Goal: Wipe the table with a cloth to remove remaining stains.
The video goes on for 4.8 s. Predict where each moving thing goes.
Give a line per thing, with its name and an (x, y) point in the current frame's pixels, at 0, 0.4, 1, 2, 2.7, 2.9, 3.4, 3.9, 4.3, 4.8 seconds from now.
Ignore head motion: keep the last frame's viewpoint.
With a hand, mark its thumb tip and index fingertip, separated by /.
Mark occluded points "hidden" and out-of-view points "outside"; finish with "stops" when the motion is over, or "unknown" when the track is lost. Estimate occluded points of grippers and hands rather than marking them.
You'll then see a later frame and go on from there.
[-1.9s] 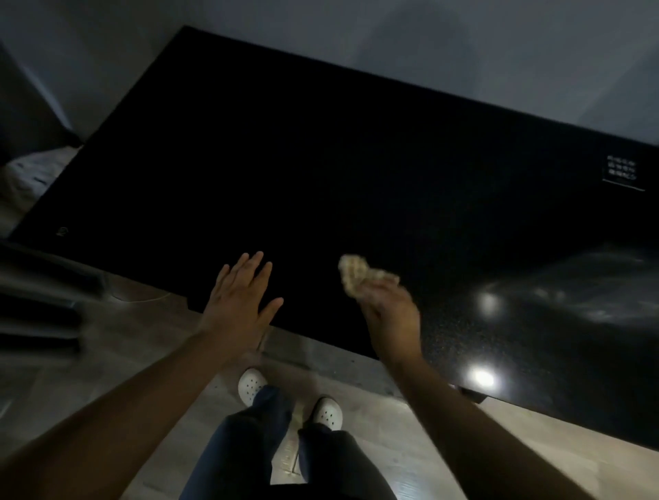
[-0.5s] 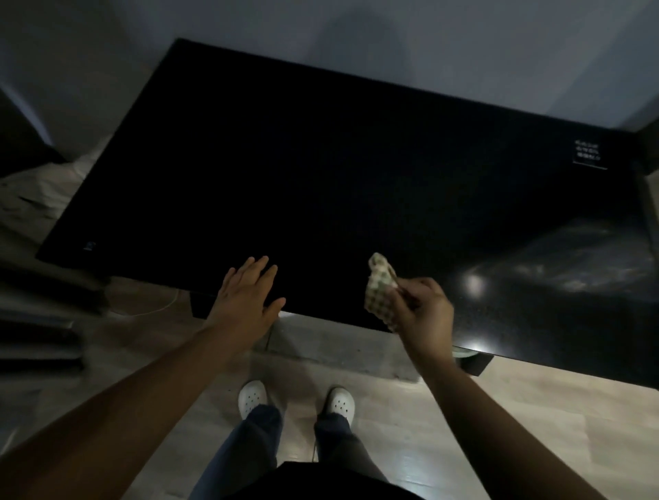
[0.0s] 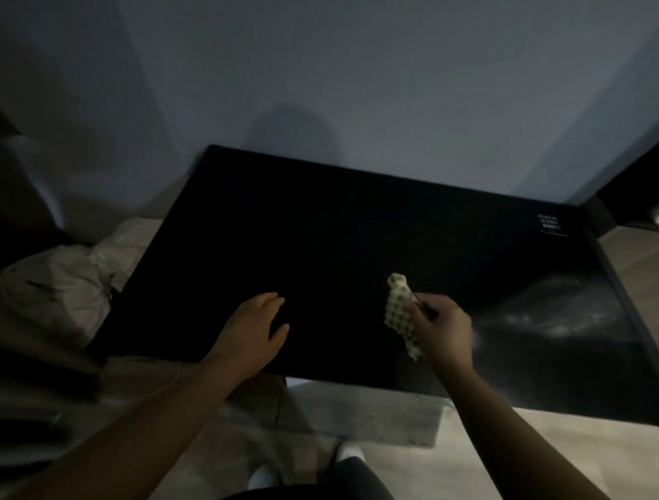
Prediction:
checkered cloth: (402, 312) (402, 245) (395, 171) (368, 187) (361, 222) (382, 205) (364, 240) (360, 251) (383, 228) (391, 242)
left hand: (288, 319)/(282, 288) (305, 260)/(300, 240) (330, 212)/(320, 196) (330, 217)/(318, 206) (328, 220)/(318, 199) (328, 220)/(319, 199) (328, 221)/(318, 199) (325, 258)/(311, 230) stops
right hand: (411, 303)/(412, 295) (409, 235)/(409, 231) (401, 165)/(401, 170) (374, 188)/(377, 189) (366, 222)/(362, 219) (389, 205)/(387, 201) (370, 241)/(364, 235) (366, 255)/(361, 242) (385, 226)/(388, 224) (390, 247)/(391, 243)

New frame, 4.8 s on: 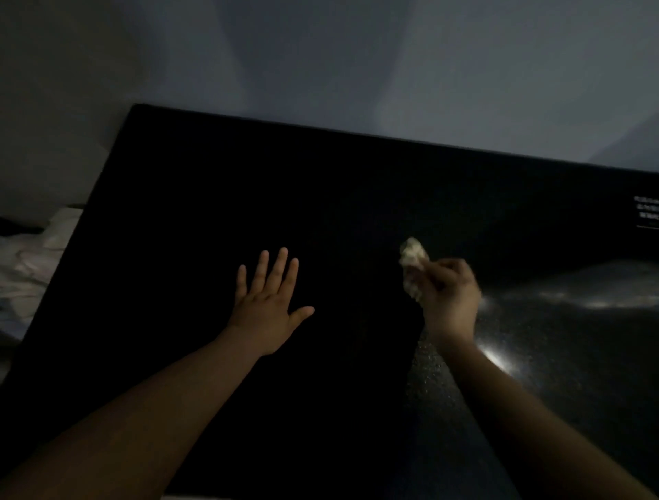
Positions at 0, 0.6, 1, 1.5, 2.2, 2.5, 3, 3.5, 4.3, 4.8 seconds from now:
checkered cloth: (414, 267) (408, 305) (361, 382) (388, 328) (358, 465) (399, 414) (357, 496) (363, 395) (362, 137) (312, 171)
left hand: (313, 306)/(293, 257) (303, 357)/(294, 302) (300, 383)/(292, 325) (302, 383)/(293, 325) (293, 463)/(278, 401) (282, 476)/(266, 420) outside/(231, 443) (188, 420)/(192, 366) (262, 210)/(250, 182) (260, 215)/(246, 198)
right hand: (413, 275)/(414, 267) (409, 311)/(410, 301) (364, 390)/(362, 382) (386, 345)/(388, 339) (364, 492)/(360, 467) (401, 433)/(400, 417) outside/(363, 498) (366, 402)/(374, 378) (363, 137)/(369, 135) (314, 181)/(313, 173)

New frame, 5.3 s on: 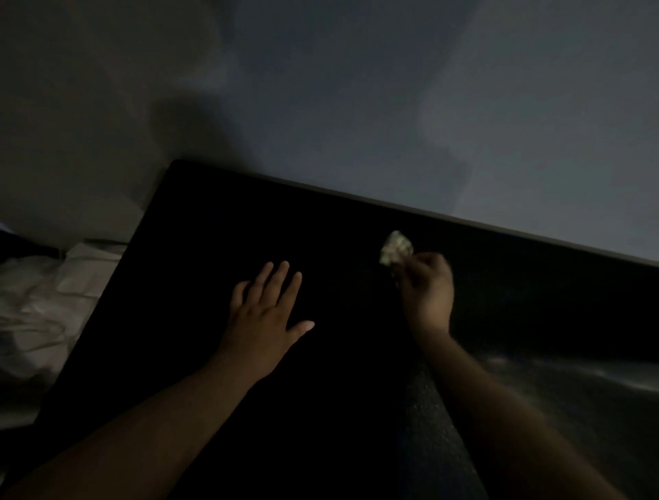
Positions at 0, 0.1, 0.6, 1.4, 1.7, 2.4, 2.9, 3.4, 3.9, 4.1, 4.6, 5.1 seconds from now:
checkered cloth: (395, 252) (370, 289) (380, 306) (383, 369) (410, 331) (381, 415) (398, 376) (437, 420) (405, 499) (394, 488) outside outside
left hand: (311, 318)/(296, 265) (315, 316)/(297, 265) (314, 315)/(298, 266) (296, 427)/(277, 357) (292, 444)/(276, 361) (293, 430)/(277, 363) (293, 432)/(277, 364) outside/(256, 458) outside/(248, 464) stops
right hand: (398, 271)/(400, 264) (374, 307)/(370, 292) (382, 323)/(381, 308) (387, 384)/(381, 381) (412, 350)/(412, 335) (382, 437)/(380, 418) (401, 393)/(400, 377) (438, 435)/(443, 423) outside outside/(396, 491) outside outside

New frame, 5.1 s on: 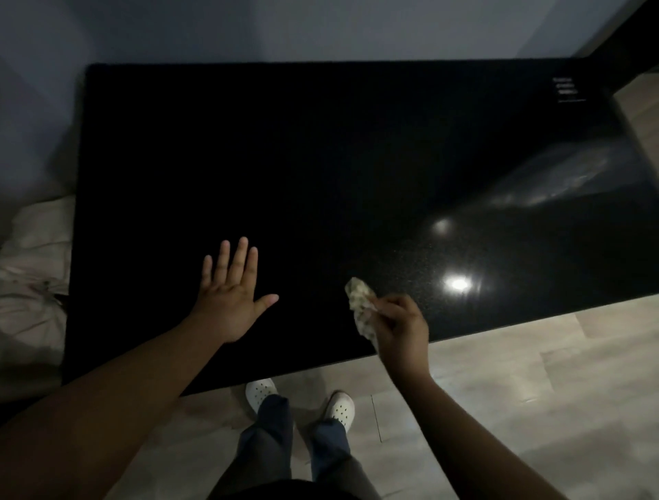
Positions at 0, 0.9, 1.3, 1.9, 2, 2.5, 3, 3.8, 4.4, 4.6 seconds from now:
checkered cloth: (360, 304) (328, 200) (308, 94) (270, 84) (265, 107) (265, 109) (282, 108) (276, 177) (273, 205) (305, 158)
left hand: (277, 293)/(250, 245) (244, 223)/(229, 204) (239, 173)/(223, 163) (240, 176)/(226, 164) (239, 174)/(226, 164) (238, 174)/(226, 164) (238, 173)/(224, 162) (238, 175)/(223, 161) stops
right hand: (369, 315)/(367, 307) (331, 202)/(332, 193) (312, 94)/(316, 92) (273, 90)/(279, 93) (267, 112)/(270, 115) (270, 117)/(270, 111) (285, 117)/(288, 112) (281, 186)/(274, 171) (277, 218)/(272, 199) (308, 168)/(307, 155)

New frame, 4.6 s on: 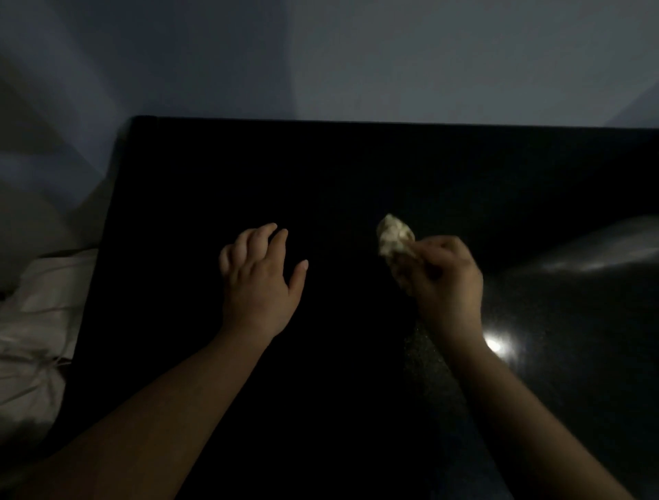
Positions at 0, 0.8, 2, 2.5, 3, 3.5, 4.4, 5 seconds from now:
checkered cloth: (395, 245) (401, 315) (404, 459) (399, 443) (358, 182) (323, 125) (290, 210) (286, 245)
left hand: (302, 260)/(281, 232) (299, 357)/(288, 320) (300, 390)/(291, 351) (299, 387)/(293, 354) (243, 253)/(236, 238) (240, 239)/(238, 219) stops
right hand: (399, 259)/(398, 242) (403, 330)/(401, 316) (410, 478)/(410, 464) (406, 462)/(406, 446) (366, 185)/(368, 174) (326, 121)/(331, 121) (296, 217)/(293, 207) (294, 257)/(286, 241)

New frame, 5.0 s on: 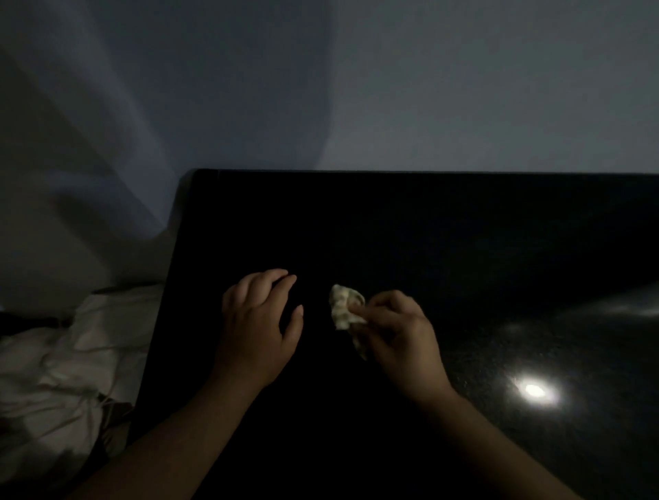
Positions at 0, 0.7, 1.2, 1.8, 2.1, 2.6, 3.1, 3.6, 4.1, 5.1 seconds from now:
checkered cloth: (347, 311) (362, 354) (362, 377) (356, 457) (403, 365) (432, 409) outside outside outside (354, 194)
left hand: (299, 304)/(294, 279) (301, 306)/(294, 279) (300, 306)/(292, 278) (291, 453)/(291, 406) (290, 455)/(291, 403) (293, 456)/(289, 401) (290, 449)/(286, 401) (290, 447)/(286, 399) (289, 451)/(286, 400) (250, 289)/(242, 267)
right hand: (356, 325)/(347, 306) (373, 373)/(365, 355) (371, 397)/(361, 373) (365, 482)/(354, 453) (406, 379)/(402, 363) (436, 423)/(434, 414) outside outside outside (359, 191)/(363, 188)

